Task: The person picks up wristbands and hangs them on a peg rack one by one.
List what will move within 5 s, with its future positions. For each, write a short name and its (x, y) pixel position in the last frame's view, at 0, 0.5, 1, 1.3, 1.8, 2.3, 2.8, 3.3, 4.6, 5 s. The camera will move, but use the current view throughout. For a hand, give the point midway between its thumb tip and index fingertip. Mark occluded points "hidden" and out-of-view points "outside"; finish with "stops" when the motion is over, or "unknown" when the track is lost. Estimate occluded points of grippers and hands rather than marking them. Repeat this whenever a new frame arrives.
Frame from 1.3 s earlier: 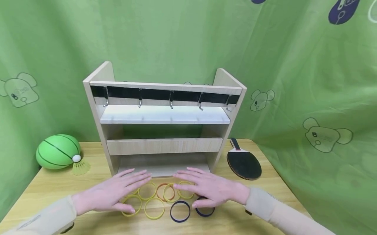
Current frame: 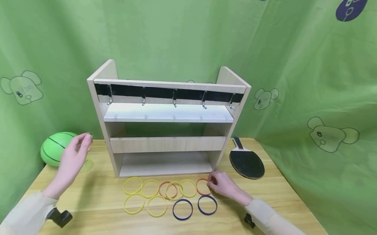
orange wristband: (204, 187) (204, 186) (204, 181) (202, 174) (187, 154) (162, 134) (128, 118) (116, 113) (112, 114) (112, 114)
left hand: (99, 135) (107, 129) (116, 129) stops
right hand: (218, 181) (217, 179) (217, 170) (212, 164) (196, 146) (173, 124) (138, 106) (126, 100) (181, 160) (205, 184)

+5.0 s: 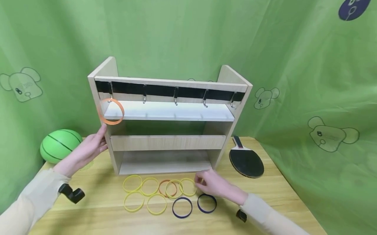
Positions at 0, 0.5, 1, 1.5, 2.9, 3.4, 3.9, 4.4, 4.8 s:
blue wristband: (207, 203) (207, 203) (207, 200) (199, 175) (148, 109) (147, 111) stops
right hand: (205, 183) (214, 191) (214, 187) (209, 166) (158, 99) (159, 101) (173, 117) (195, 169) (202, 180)

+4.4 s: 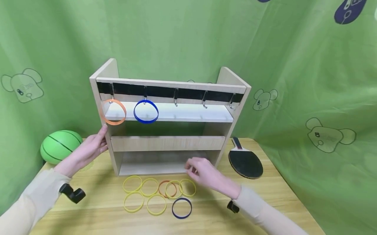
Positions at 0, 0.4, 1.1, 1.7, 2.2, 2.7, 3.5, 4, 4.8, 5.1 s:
yellow wristband: (187, 187) (187, 187) (188, 187) (197, 185) (195, 171) (192, 149) (179, 114) (175, 114) stops
right hand: (195, 169) (202, 181) (203, 182) (208, 174) (206, 161) (203, 139) (191, 103) (191, 105) (192, 172) (192, 182)

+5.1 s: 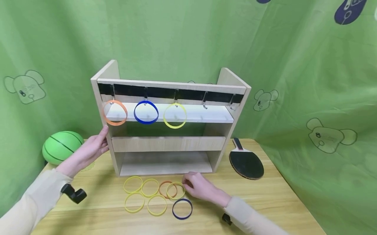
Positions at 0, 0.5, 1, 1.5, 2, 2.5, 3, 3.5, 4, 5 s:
yellow wristband: (176, 191) (176, 191) (183, 188) (194, 161) (206, 131) (205, 117) stops
right hand: (192, 183) (191, 185) (194, 177) (205, 154) (219, 123) (220, 108) (221, 108) (216, 138) (196, 187) (196, 198)

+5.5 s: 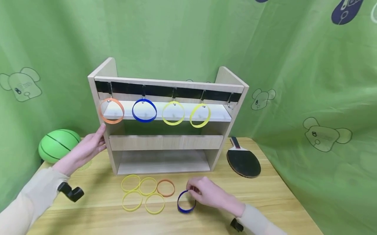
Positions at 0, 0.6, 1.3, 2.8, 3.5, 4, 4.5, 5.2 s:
blue wristband: (187, 202) (209, 153) (229, 116) stops
orange wristband: (166, 188) (166, 188) (166, 188) (166, 188) (165, 188) (166, 189) (168, 184) (151, 154)
right hand: (197, 189) (223, 144) (246, 106) (188, 177) (182, 184) (182, 181) (180, 173) (161, 144)

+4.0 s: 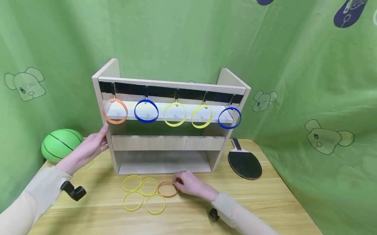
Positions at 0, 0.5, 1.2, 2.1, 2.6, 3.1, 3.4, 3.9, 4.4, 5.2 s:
orange wristband: (167, 189) (169, 185) (153, 154) (114, 110) stops
yellow wristband: (156, 204) (156, 204) (156, 204) (156, 204) (156, 204) (156, 204) (156, 204) (156, 204) (156, 204) (165, 203)
right hand: (183, 182) (181, 174) (163, 144) (126, 98) (128, 100) (148, 127) (165, 164) (173, 194) (172, 196) (173, 190)

